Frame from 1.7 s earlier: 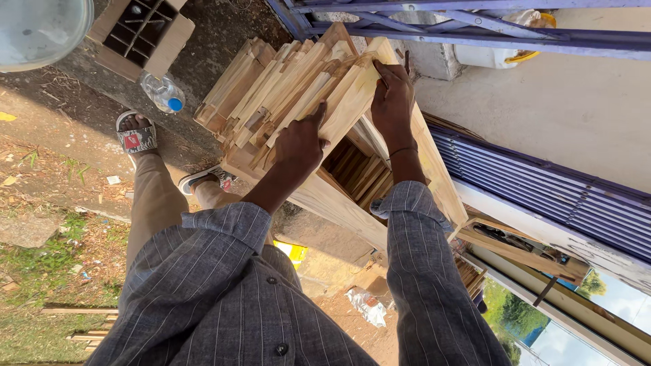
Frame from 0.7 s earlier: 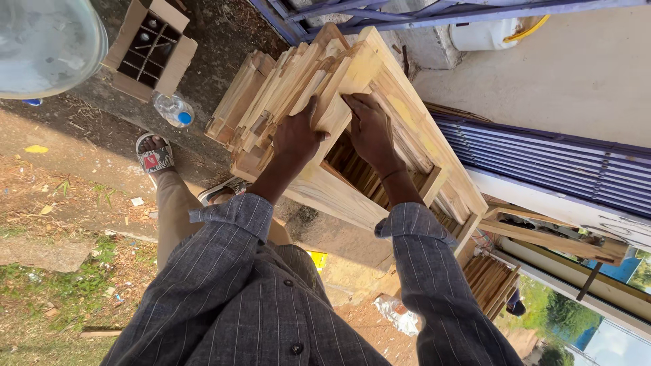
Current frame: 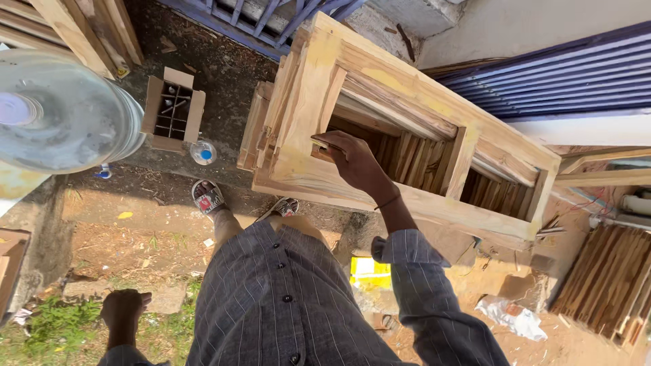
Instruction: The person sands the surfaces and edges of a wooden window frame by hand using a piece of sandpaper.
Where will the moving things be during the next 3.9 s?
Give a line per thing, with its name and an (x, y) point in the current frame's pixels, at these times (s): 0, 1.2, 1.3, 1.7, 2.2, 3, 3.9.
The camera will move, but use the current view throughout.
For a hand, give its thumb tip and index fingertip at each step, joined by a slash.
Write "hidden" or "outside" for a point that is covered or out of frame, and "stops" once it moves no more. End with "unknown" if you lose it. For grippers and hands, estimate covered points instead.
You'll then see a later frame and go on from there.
dark rectangular sandpaper-like sheet with a yellow edge: (323, 141) (417, 277) (425, 282) (441, 255) (417, 213) (413, 212) hidden
left hand: (153, 296)/(142, 299) (404, 239)/(412, 200) (415, 249)/(423, 213) (389, 252)/(389, 239) (287, 239)/(279, 229) (223, 242)/(214, 239) (250, 198)/(242, 196)
right hand: (329, 148)/(318, 135) (418, 278)/(419, 271) (427, 282)/(427, 274) (443, 260)/(444, 250) (407, 225)/(414, 209) (416, 220)/(408, 212) (419, 219)/(414, 224)

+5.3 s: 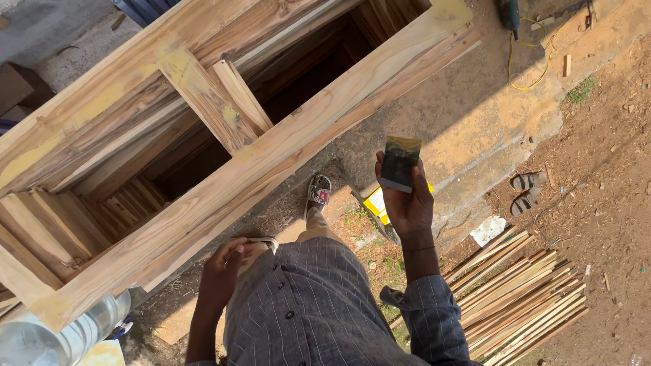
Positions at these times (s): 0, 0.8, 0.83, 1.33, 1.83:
dark rectangular sandpaper-like sheet with a yellow edge: (399, 164) (417, 80) (416, 72) outside outside
left hand: (240, 248)/(246, 240) (215, 87)/(201, 104) (210, 82)/(198, 101) (173, 90)/(199, 101) (166, 89)/(197, 100)
right hand: (419, 167)/(405, 147) (444, 77)/(420, 61) (442, 68)/(420, 53) outside outside

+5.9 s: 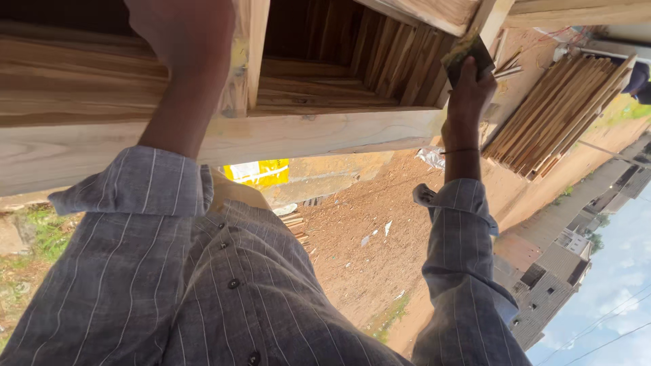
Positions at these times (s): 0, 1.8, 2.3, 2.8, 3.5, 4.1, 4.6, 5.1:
dark rectangular sandpaper-like sheet with a yellow edge: (467, 60) hidden hidden hidden (296, 278) (273, 293) (284, 262) (286, 240)
left hand: outside outside outside outside (171, 14)/(164, 10) (152, 175)/(169, 131) (143, 158)/(164, 116) (150, 161)/(169, 132)

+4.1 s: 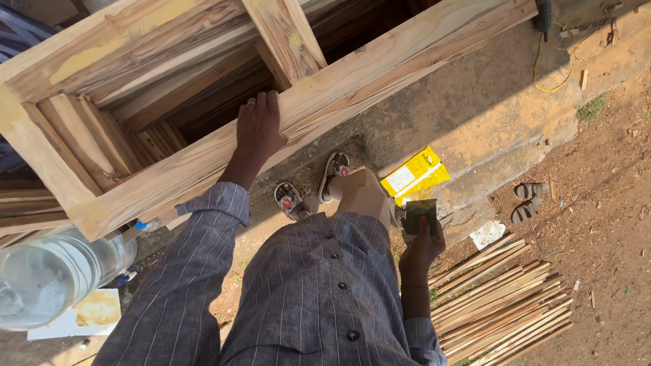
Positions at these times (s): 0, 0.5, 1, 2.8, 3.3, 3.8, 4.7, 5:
dark rectangular sandpaper-like sheet with a yellow edge: (420, 218) (408, 178) (418, 178) hidden hidden (82, 35) (392, 68) (404, 108)
left hand: (284, 136)/(273, 96) (278, 132)/(271, 94) (279, 128)/(275, 100) (190, 122)/(202, 145) (186, 126)/(203, 150) (184, 124)/(206, 155) (193, 119)/(200, 142) (212, 123)/(208, 144)
right hand: (424, 218)/(423, 209) (410, 181)/(407, 173) (411, 186)/(417, 174) unknown

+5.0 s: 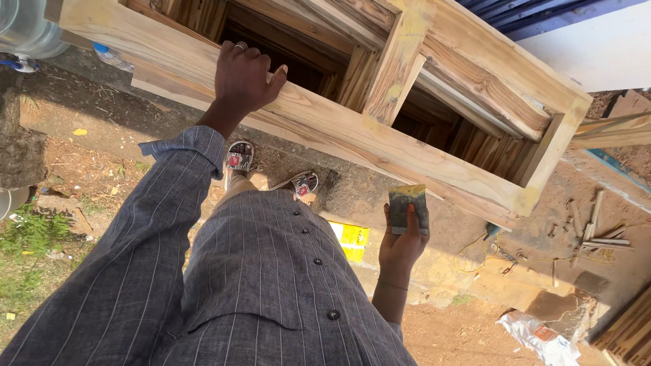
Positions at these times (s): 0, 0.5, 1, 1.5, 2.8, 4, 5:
dark rectangular sandpaper-like sheet with a yellow edge: (408, 208) (380, 151) (378, 58) outside outside outside outside
left hand: (282, 68)/(259, 76) (280, 67)/(262, 73) (272, 60)/(256, 70) (272, 58)/(257, 67) (272, 65)/(258, 76) (263, 67)/(253, 67) (244, 57)/(226, 59)
right hand: (412, 210)/(415, 201) (378, 153)/(384, 134) outside outside outside (349, 6)/outside outside

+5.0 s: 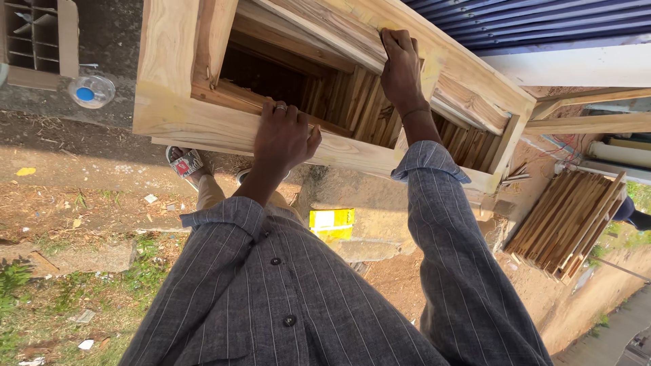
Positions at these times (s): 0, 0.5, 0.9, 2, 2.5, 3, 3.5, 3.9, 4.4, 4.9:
dark rectangular sandpaper-like sheet with a yellow edge: (388, 39) (382, 37) (398, 41) hidden (400, 42) (435, 49) (434, 182) (376, 279) (412, 244) (399, 277)
left hand: (318, 128)/(294, 126) (318, 128)/(296, 125) (319, 127)/(296, 123) (320, 126)/(299, 122) (319, 125)/(298, 126) (319, 126)/(298, 127) (321, 126)/(298, 127) (323, 137)/(309, 126) (338, 126)/(324, 104) (434, 80)/(438, 46)

